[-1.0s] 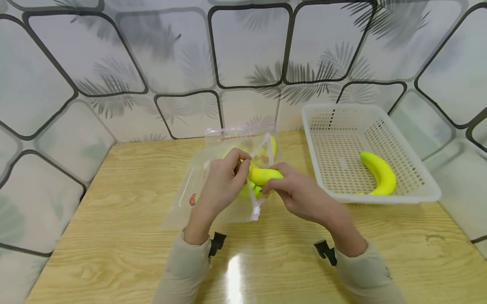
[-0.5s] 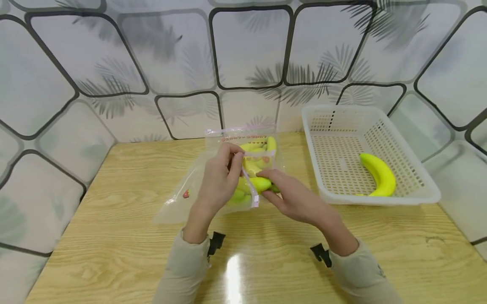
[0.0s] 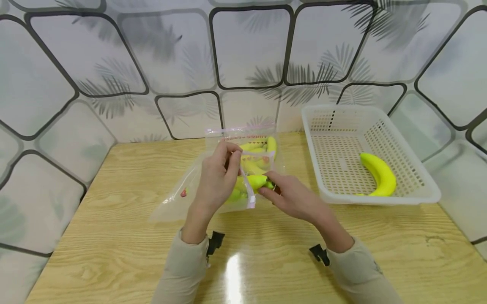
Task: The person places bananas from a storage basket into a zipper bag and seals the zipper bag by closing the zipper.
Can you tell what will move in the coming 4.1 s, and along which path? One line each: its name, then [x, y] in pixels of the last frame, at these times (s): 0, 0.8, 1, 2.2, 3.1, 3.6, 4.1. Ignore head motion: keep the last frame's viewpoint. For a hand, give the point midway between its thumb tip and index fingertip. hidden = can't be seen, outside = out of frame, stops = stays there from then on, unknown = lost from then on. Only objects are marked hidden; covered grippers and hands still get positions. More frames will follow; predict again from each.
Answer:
clear zipper bag with pink print: [207, 186] [209, 178] [209, 178] [196, 166] [212, 173] stops
bunch of yellow bananas: [243, 186] [240, 185] [240, 185] [191, 176] [197, 193] stops
bunch of yellow bananas: [382, 177] [382, 177] [382, 177] [382, 177] [382, 177] [382, 177] [368, 175]
left hand: [240, 153] [246, 158] [244, 157] [192, 119] [212, 137] [212, 142] [210, 139]
right hand: [258, 190] [248, 184] [248, 181] [225, 161] [242, 162] [357, 151] [364, 169]

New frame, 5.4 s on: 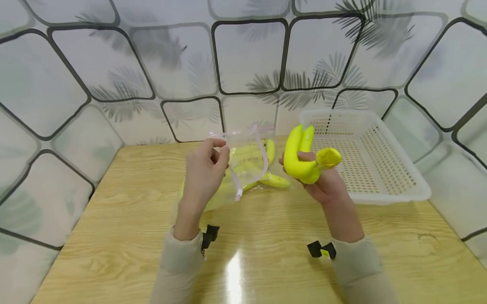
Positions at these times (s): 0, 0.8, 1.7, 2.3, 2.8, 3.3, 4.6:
clear zipper bag with pink print: [224, 173] [219, 175] [214, 180] [214, 179] [218, 180] [218, 180] [183, 166]
bunch of yellow bananas: [209, 191] [192, 180] [189, 183] [189, 184] [188, 187] [187, 187] [180, 194]
bunch of yellow bananas: hidden [279, 161] [255, 168] [251, 168] [233, 171] [231, 173] [192, 157]
left hand: [228, 148] [238, 153] [234, 151] [236, 151] [234, 149] [231, 148] [162, 118]

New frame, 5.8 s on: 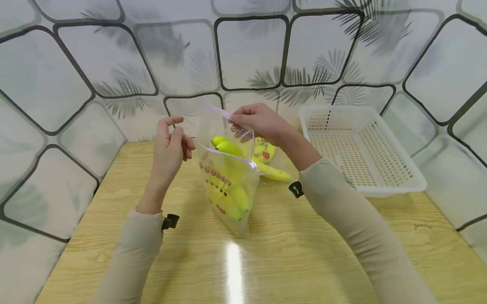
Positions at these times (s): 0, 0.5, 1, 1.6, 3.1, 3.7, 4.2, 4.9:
clear zipper bag with pink print: [227, 173] [233, 178] [232, 180] [253, 161] [256, 164] stops
bunch of yellow bananas: [230, 201] [231, 206] [230, 205] [258, 188] [261, 190] stops
bunch of yellow bananas: [230, 160] [236, 168] [232, 167] [243, 162] stops
left hand: [188, 122] [209, 133] [203, 135] [210, 146] [215, 151] [221, 160] [214, 145] [209, 142]
right hand: [229, 122] [261, 130] unknown

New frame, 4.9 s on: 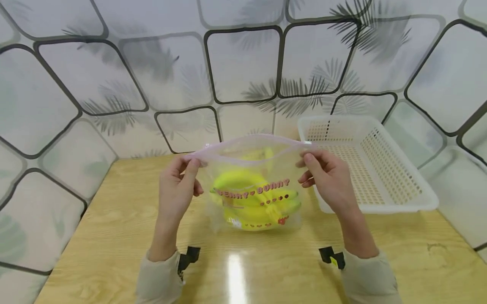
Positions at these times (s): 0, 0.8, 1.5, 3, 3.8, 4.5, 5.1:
bunch of yellow bananas: [259, 212] [258, 213] [265, 215] [269, 217] [269, 217] [267, 216] [265, 218]
bunch of yellow bananas: [240, 183] [240, 184] [231, 185] [236, 189] [247, 191] [249, 186] [247, 186]
left hand: [200, 160] [193, 153] [291, 148] [297, 158] [281, 159] [254, 158] [239, 159]

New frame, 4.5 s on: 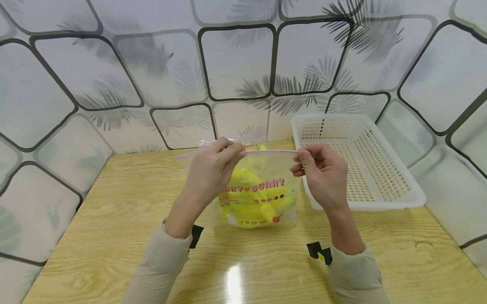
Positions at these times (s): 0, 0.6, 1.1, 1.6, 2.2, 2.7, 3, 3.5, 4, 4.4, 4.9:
clear zipper bag with pink print: [247, 187] [247, 188] [246, 189] [245, 192] [244, 189] [247, 188] [248, 189] [242, 184] [192, 177] [157, 169] [159, 176]
bunch of yellow bananas: [256, 211] [254, 212] [254, 213] [251, 214] [249, 212] [252, 213] [252, 214] [250, 217] [192, 210] [151, 196] [155, 193]
bunch of yellow bananas: [240, 182] [237, 182] [236, 183] [233, 185] [232, 184] [235, 183] [235, 184] [235, 185] [180, 175] [141, 161] [146, 166]
left hand: [245, 154] [230, 154] [214, 154] [191, 160] [185, 160] [198, 166] [209, 187] [193, 176] [148, 164] [129, 168] [135, 169]
right hand: [299, 153] [300, 152] [301, 152] [302, 156] [306, 152] [288, 183] [286, 192] [283, 182] [236, 164] [183, 165] [189, 177]

